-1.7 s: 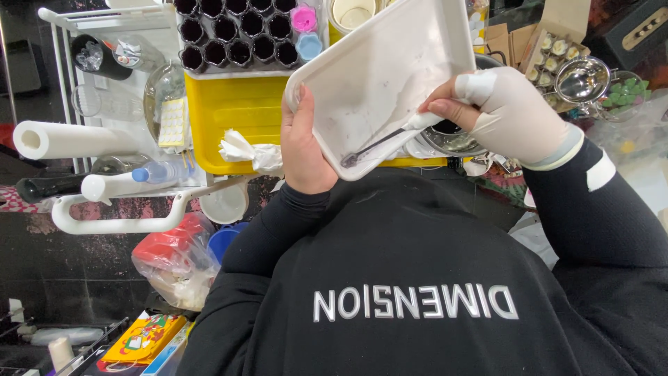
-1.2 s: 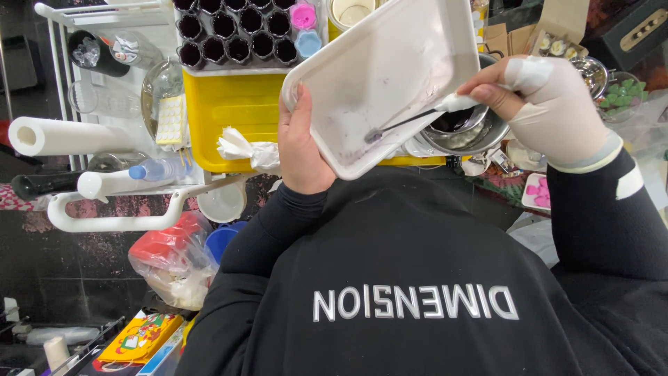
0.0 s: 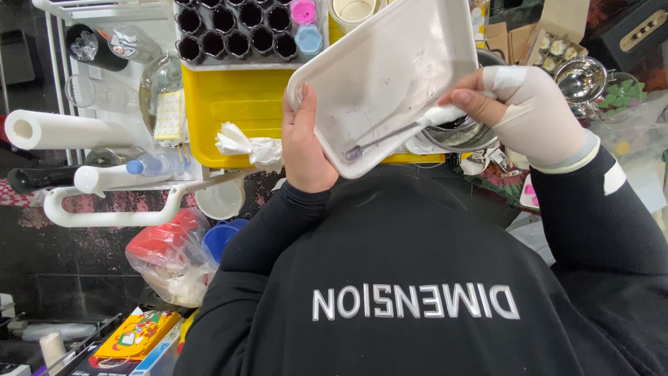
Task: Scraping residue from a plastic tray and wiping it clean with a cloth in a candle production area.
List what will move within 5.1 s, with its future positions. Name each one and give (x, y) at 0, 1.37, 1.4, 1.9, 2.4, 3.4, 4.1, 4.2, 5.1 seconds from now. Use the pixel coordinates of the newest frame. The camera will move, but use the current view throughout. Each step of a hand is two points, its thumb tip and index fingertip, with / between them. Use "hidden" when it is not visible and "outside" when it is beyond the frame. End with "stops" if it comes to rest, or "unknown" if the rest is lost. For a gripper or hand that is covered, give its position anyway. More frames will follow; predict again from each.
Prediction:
white plastic tray: (381, 79) (381, 83) (381, 83) (359, 74) (347, 68) (345, 75) (341, 72) (341, 69) (316, 19)
white-handled metal spatula: (415, 124) (446, 116) (453, 110) (558, 98) (487, 103) (507, 67) (525, 76) (532, 80) (522, 70)
left hand: (307, 89)/(316, 71) (306, 91)/(319, 73) (306, 91)/(319, 74) (267, 109)/(293, 80) (277, 112)/(285, 87) (284, 138)/(299, 106) (279, 135)/(294, 103) (277, 131)/(293, 98) (230, 60)/(255, 35)
right hand: (454, 103)/(445, 105) (493, 92)/(480, 100) (499, 89)/(486, 98) (619, 83)/(610, 94) (506, 96)/(511, 92) (522, 70)/(522, 60) (553, 93)/(562, 86) (556, 88)/(563, 82) (548, 64)/(552, 64)

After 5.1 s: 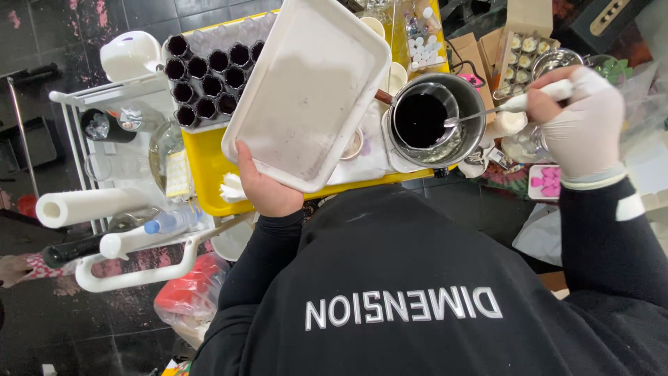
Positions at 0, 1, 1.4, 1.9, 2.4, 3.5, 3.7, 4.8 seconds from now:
white plastic tray: (307, 92) (303, 96) (297, 97) (289, 99) (282, 118) (283, 133) (254, 134) (227, 122)
white-handled metal spatula: (503, 108) (463, 160) (486, 143) (524, 119) (450, 25) (420, 34) stops
crumpled white wiping cloth: (233, 188) (233, 188) (233, 188) (233, 188) (233, 188) (233, 188) (233, 188) (310, 147)
left hand: (238, 144)/(256, 115) (230, 138)/(252, 112) (229, 141)/(249, 115) (223, 146)/(241, 120) (230, 180)/(244, 147) (240, 200)/(250, 164) (216, 202)/(222, 167) (171, 191)/(189, 159)
right hand: (527, 95)/(531, 94) (474, 184)/(474, 173) (508, 161)/(510, 158) (558, 112)/(557, 116) outside (436, 6)/outside (439, 15)/outside (323, 156)/(336, 144)

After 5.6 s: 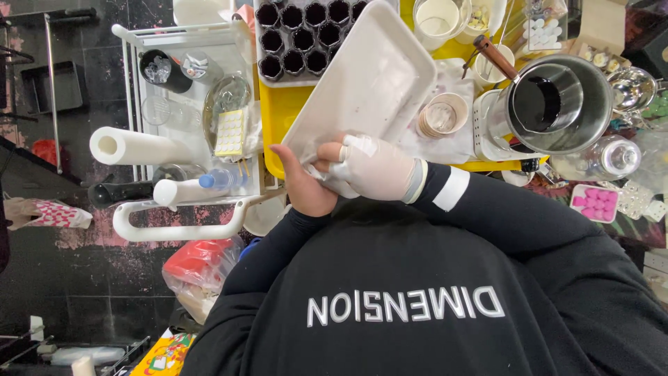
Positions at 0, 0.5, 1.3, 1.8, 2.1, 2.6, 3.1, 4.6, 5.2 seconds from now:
white plastic tray: (357, 94) (364, 109) (351, 94) (366, 100) (367, 98) (375, 101) (358, 98) (353, 97) (357, 103)
crumpled white wiping cloth: (329, 175) (346, 161) (326, 144) (332, 162) (385, 92) (359, 157) (344, 157) (433, 88) (367, 155)
left hand: (271, 150)/(311, 124) (267, 137)/(311, 116) (261, 136)/(298, 111) (277, 136)/(312, 116) (282, 135)/(316, 111) (287, 131)/(318, 114) (270, 129)/(302, 108) (270, 145)/(293, 127) (273, 149)/(297, 130)
right hand: (333, 184)/(319, 172) (355, 181)/(345, 167) (341, 161)/(329, 149) (348, 179)/(334, 171) (403, 117)/(388, 100) (376, 176)/(367, 167) (363, 174)/(350, 169) (434, 94)/(436, 74) (377, 153)/(386, 148)

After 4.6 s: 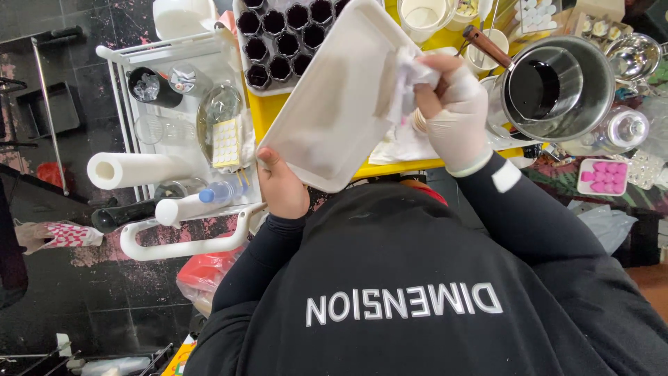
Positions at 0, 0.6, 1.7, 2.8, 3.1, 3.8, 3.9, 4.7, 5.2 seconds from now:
white plastic tray: (339, 96) (344, 102) (345, 87) (367, 95) (358, 93) (360, 95) (364, 94) (356, 83) (358, 85)
crumpled white wiping cloth: (409, 84) (355, 155) (371, 102) (334, 157) (364, 124) (332, 167) (337, 163) (362, 73) (380, 92)
left hand: (260, 153)/(283, 132) (263, 157)/(288, 134) (268, 157)/(290, 127) (281, 145)/(309, 125) (281, 145)/(306, 125) (281, 139)/(305, 127) (288, 137)/(314, 134) (275, 142)/(298, 120) (294, 155)/(315, 135)
right hand: (418, 87)/(417, 67) (368, 150)/(377, 145) (382, 103)/(389, 93) (359, 174)/(342, 169) (391, 145)/(374, 136) (351, 179)/(346, 170) (358, 174)/(352, 164) (366, 110)/(353, 95) (384, 116)/(385, 108)

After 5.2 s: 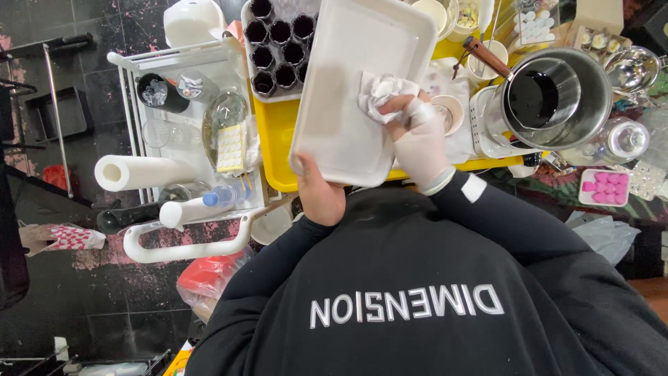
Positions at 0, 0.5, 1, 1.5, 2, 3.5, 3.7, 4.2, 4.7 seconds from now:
white plastic tray: (361, 89) (371, 123) (381, 133) (370, 136) (362, 138) (332, 143) (315, 137) (337, 141) (323, 131)
crumpled white wiping cloth: (382, 96) (378, 104) (351, 116) (340, 111) (328, 119) (328, 113) (351, 122) (347, 106) (365, 115)
left hand: (297, 157)/(318, 138) (293, 121)/(304, 86) (318, 155)/(323, 126) (304, 160)/(312, 132) (295, 161)/(303, 136) (274, 176)/(277, 147) (261, 185)/(260, 153) (283, 175)/(287, 146) (266, 181)/(268, 147)
right hand: (386, 120)/(387, 112) (401, 125)/(380, 99) (353, 126)/(350, 106) (344, 117)/(339, 100) (334, 128)/(327, 110) (341, 123)/(330, 101) (357, 130)/(353, 111) (350, 118)/(343, 100) (371, 124)/(369, 110)

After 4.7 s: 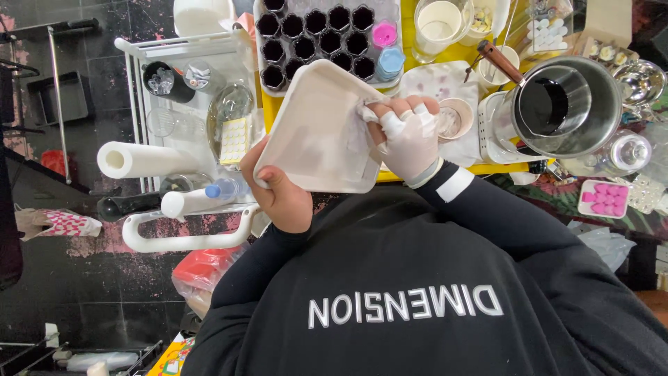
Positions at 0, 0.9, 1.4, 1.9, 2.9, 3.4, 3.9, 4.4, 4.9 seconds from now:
white plastic tray: (324, 127) (337, 135) (322, 147) (349, 167) (316, 109) (285, 101) (304, 114) (305, 111) (303, 98)
crumpled white wiping cloth: (366, 113) (360, 65) (373, 115) (325, 129) (431, 73) (392, 106) (381, 85) (354, 140) (379, 119)
left hand: (264, 176)/(267, 141) (280, 168)/(282, 138) (257, 177)/(263, 149) (300, 168)/(310, 143) (229, 139)/(232, 121) (275, 143)/(277, 131) (318, 143)/(324, 132) (310, 142)/(305, 122) (309, 133)/(308, 120)
right hand: (372, 123)/(370, 108) (369, 86)/(361, 63) (370, 117)/(370, 109) (336, 133)/(321, 123) (438, 69)/(439, 62) (383, 117)/(396, 105) (379, 107)/(378, 84) (362, 160)/(351, 149) (402, 132)/(390, 129)

